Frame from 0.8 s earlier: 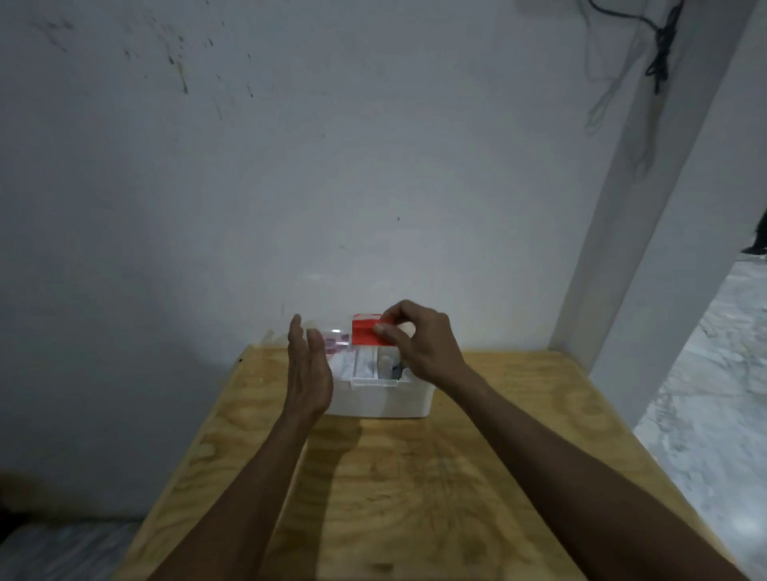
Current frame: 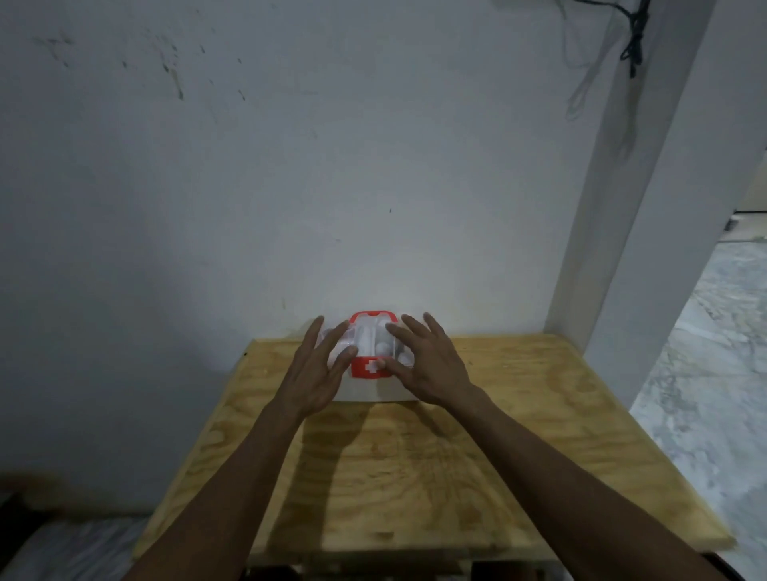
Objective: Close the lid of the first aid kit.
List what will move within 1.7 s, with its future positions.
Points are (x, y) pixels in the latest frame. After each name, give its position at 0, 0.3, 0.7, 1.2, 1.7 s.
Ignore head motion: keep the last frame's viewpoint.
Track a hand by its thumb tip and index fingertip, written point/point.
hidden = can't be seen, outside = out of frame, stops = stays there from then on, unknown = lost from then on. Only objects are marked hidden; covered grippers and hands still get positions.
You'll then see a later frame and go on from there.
clear first aid kit lid with red handle and latch: (373, 340) (372, 342) (372, 340) (376, 318) (376, 318)
left hand: (354, 347)/(343, 320) (363, 362)/(342, 324) (362, 365)/(342, 325) (364, 335)/(348, 304) (370, 336)/(344, 305)
right hand: (375, 358)/(388, 324) (379, 363)/(392, 326) (379, 361)/(396, 325) (385, 333)/(397, 306) (392, 337)/(400, 311)

